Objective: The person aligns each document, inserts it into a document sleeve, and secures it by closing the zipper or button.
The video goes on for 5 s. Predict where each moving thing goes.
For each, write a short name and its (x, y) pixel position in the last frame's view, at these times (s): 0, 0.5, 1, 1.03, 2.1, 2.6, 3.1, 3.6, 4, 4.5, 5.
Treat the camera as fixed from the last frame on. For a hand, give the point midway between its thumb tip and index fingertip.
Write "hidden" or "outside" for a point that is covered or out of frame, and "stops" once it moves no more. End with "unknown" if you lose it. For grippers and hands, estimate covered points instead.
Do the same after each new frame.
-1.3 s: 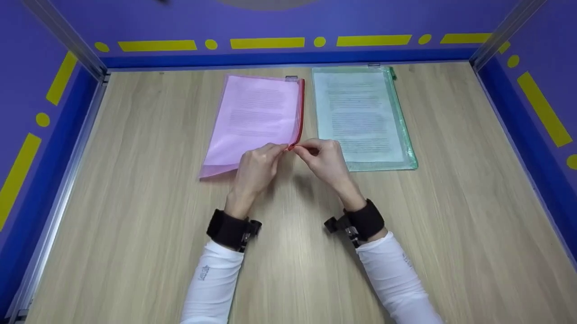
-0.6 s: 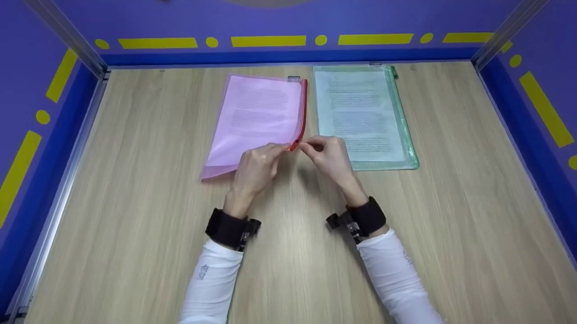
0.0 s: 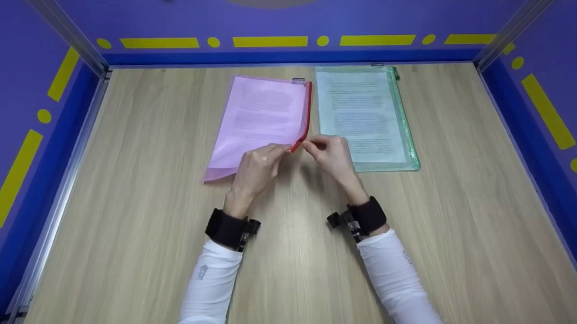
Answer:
pink zippered document sleeve: (262, 122) (275, 120) (287, 118) (287, 118) (292, 116) (291, 117) (290, 117) (290, 117) (286, 117) (288, 116) (294, 117)
left hand: (290, 154) (287, 152) (275, 147) (274, 146) (256, 140) (246, 137) (241, 136) (239, 136) (242, 136) (255, 139) (288, 155)
right hand: (307, 147) (319, 140) (333, 136) (334, 136) (351, 132) (363, 130) (369, 130) (375, 129) (362, 128) (355, 126) (334, 133)

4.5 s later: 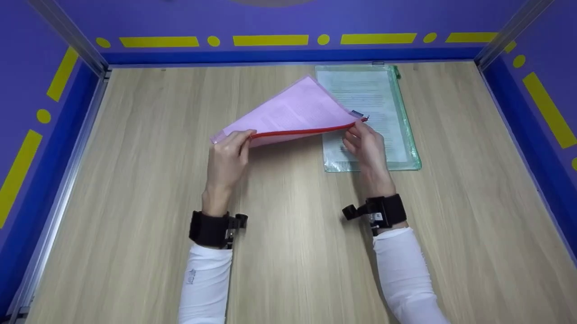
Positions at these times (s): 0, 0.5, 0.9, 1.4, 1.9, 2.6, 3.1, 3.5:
pink zippered document sleeve: (288, 115) (295, 117) (300, 118) (308, 119) (306, 109) (296, 109) (279, 111) (272, 113)
left hand: (256, 139) (290, 155) (307, 171) (289, 158) (255, 136) (255, 136) (242, 141) (235, 146)
right hand: (356, 125) (335, 132) (321, 141) (331, 143) (335, 137) (332, 133) (320, 151) (313, 154)

